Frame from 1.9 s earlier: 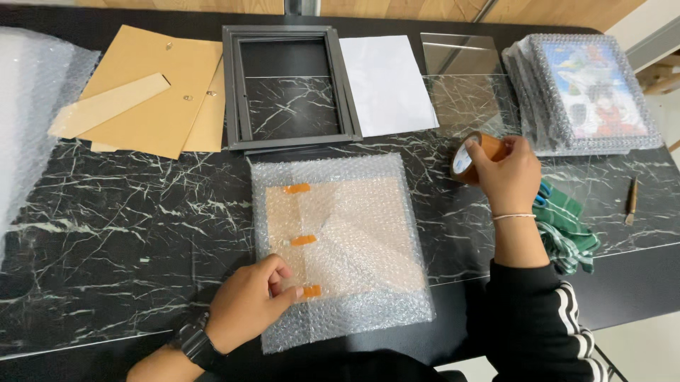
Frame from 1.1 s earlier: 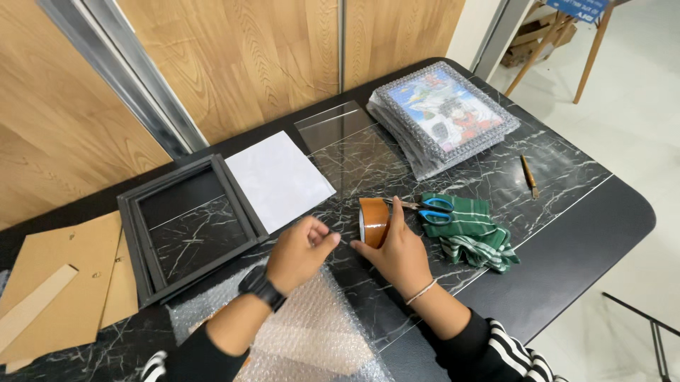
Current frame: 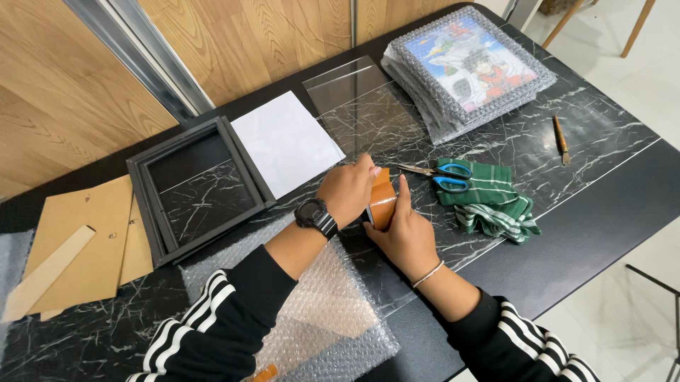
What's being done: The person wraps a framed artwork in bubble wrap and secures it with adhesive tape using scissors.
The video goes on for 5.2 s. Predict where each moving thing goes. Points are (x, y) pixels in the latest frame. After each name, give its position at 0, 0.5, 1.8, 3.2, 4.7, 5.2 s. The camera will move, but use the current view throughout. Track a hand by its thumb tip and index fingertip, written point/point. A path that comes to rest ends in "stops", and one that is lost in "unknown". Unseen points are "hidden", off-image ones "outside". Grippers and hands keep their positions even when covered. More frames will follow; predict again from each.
blue-handled scissors: (439, 175) (439, 175) (435, 170) (417, 168) (410, 192) (410, 186)
left hand: (377, 169)/(365, 178) (390, 188)/(380, 171) (389, 196)/(375, 164) (389, 194)/(373, 164) (373, 172)/(376, 151) (375, 168)/(367, 143)
right hand: (368, 229)/(405, 178) (363, 231)/(397, 185) (445, 192)/(448, 175) (427, 184)/(434, 173) (384, 207)/(402, 191) (383, 200)/(402, 191)

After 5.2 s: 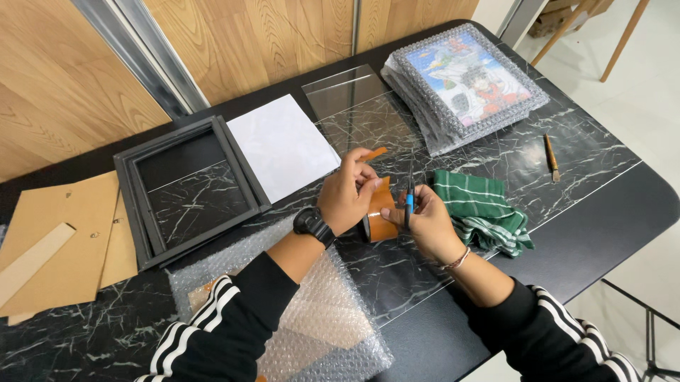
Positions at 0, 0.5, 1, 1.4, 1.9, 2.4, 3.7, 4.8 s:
blue-handled scissors: (410, 197) (406, 191) (402, 187) (419, 177) (436, 182) (430, 178) (411, 167) (421, 167)
short orange tape strip: (375, 154) (366, 125) (373, 115) (374, 122) (372, 116) (367, 120) (367, 120) (360, 119)
left hand: (377, 178)/(370, 153) (376, 193)/(360, 129) (367, 177)/(366, 121) (383, 213)/(365, 129) (383, 211)/(365, 125) (382, 212)/(363, 127) (380, 209)/(360, 127) (381, 209)/(355, 127)
right hand: (382, 210)/(401, 202) (379, 206)/(400, 199) (375, 204)/(397, 196) (401, 199)/(417, 190) (437, 199)/(445, 188) (434, 197)/(435, 183) (416, 184)/(423, 170) (423, 185)/(431, 171)

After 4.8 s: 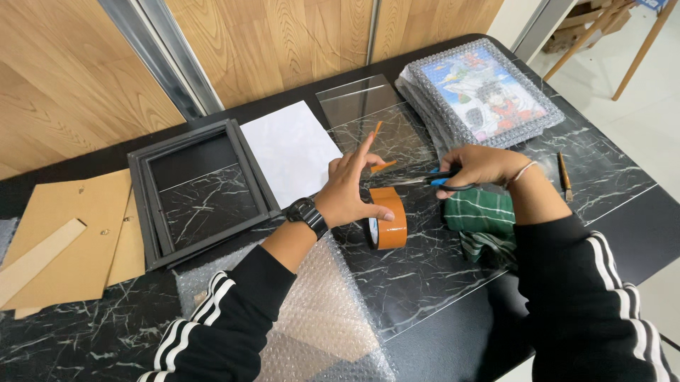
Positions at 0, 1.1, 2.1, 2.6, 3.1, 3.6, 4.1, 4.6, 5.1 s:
orange-brown tape roll: (387, 219) (399, 205) (428, 200) stops
blue-handled scissors: (436, 178) (471, 203) stops
short orange tape strip: (377, 128) (308, 152) (299, 203) (279, 234) (224, 288) (229, 272) (313, 188) (311, 191) (300, 208)
short orange tape strip: (384, 167) (318, 183) (311, 222) (278, 261) hidden hidden hidden hidden hidden
left hand: (394, 219)/(372, 136) (351, 199)/(307, 157) (306, 227)/(294, 201) (269, 248)/(277, 233) (221, 288)/(226, 285) (212, 289)/(217, 272) (201, 290)/(185, 299) (199, 284)/(188, 288) (194, 287)/(179, 294)
right hand: (437, 196)/(445, 183) (396, 234)/(416, 205) (416, 225)/(452, 189) (395, 249)/(411, 230) (230, 296)/(232, 280) (245, 264)/(244, 264) (319, 233)/(325, 195) (321, 229)/(324, 193) (310, 244)/(309, 208)

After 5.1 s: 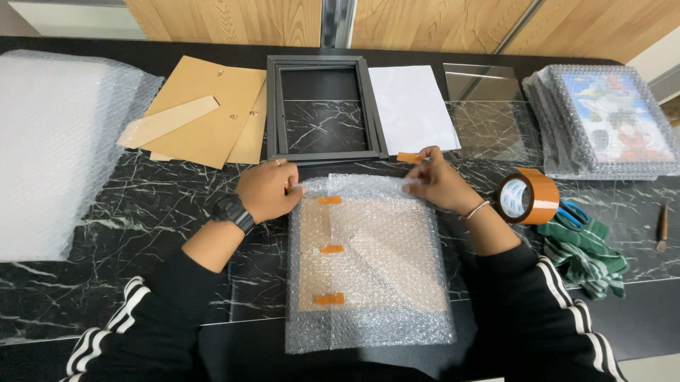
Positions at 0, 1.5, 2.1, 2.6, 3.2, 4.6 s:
short orange tape strip: (409, 158) (406, 163) (391, 199) (371, 188) (364, 207) (361, 205)
short orange tape strip: hidden (371, 178) (353, 182) (355, 190) (351, 186) (349, 177)
left hand: (301, 189)/(289, 189) (354, 192)/(376, 165) (346, 203)/(349, 168) (347, 210)/(359, 175) (347, 209)/(349, 166) (344, 207)/(338, 155)
right hand: (406, 193)/(416, 161) (393, 189)/(410, 164) (389, 210)/(404, 197) (383, 188)/(382, 185) (369, 197)/(364, 200) (364, 206)/(359, 202)

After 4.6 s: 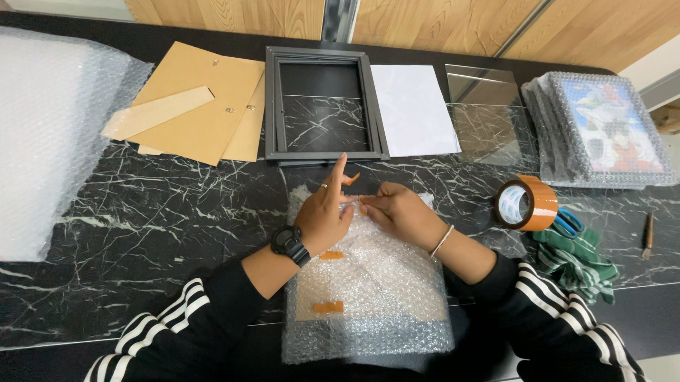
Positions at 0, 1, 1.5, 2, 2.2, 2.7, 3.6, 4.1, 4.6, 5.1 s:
short orange tape strip: (353, 178) (354, 181) (356, 182) (355, 183) (354, 182) (354, 183) (365, 206) (415, 250) (392, 335) (379, 323)
left hand: (347, 209)/(343, 155) (348, 209)/(345, 158) (348, 209)/(352, 159) (347, 210)/(349, 160) (348, 212)/(348, 160) (348, 211)/(346, 159) (357, 211)/(348, 165) (366, 305)/(378, 273) (356, 354)/(375, 349) (364, 356)/(372, 345)
right hand: (366, 208)/(361, 203) (364, 218)/(360, 209) (368, 208)/(364, 206) (365, 214)/(362, 213) (368, 222)/(363, 218) (366, 224)/(362, 214) (376, 211)/(376, 210) (414, 255)/(413, 255) (398, 364)/(399, 335) (403, 341)/(394, 327)

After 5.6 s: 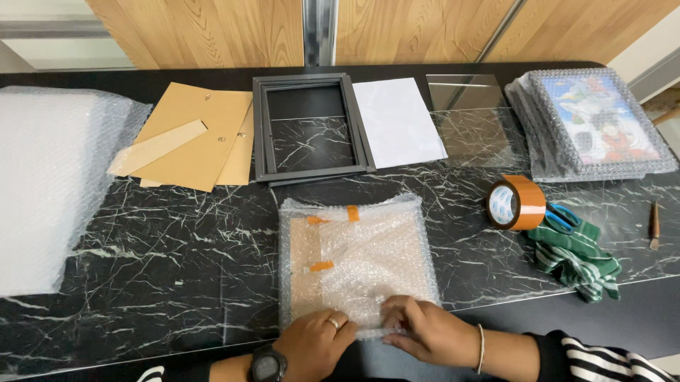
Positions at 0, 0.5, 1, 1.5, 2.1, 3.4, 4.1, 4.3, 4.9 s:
short orange tape strip: (380, 311) (390, 291) (373, 318) (364, 318) (367, 308) (369, 317) stops
left hand: (341, 337)/(348, 331) (364, 327)/(352, 321) (359, 320)/(348, 320) (358, 318)/(351, 316) (359, 321)/(350, 318) (352, 321)/(344, 325) (309, 357)/(276, 304) (304, 349)/(278, 310) (295, 335)/(278, 321)
right hand: (387, 342)/(384, 307) (386, 333)/(389, 293) (382, 318)/(386, 310) (365, 317)/(368, 310) (366, 313)/(373, 298) (375, 339)/(369, 300) (420, 326)/(442, 271) (420, 324)/(434, 277) (426, 329)/(437, 289)

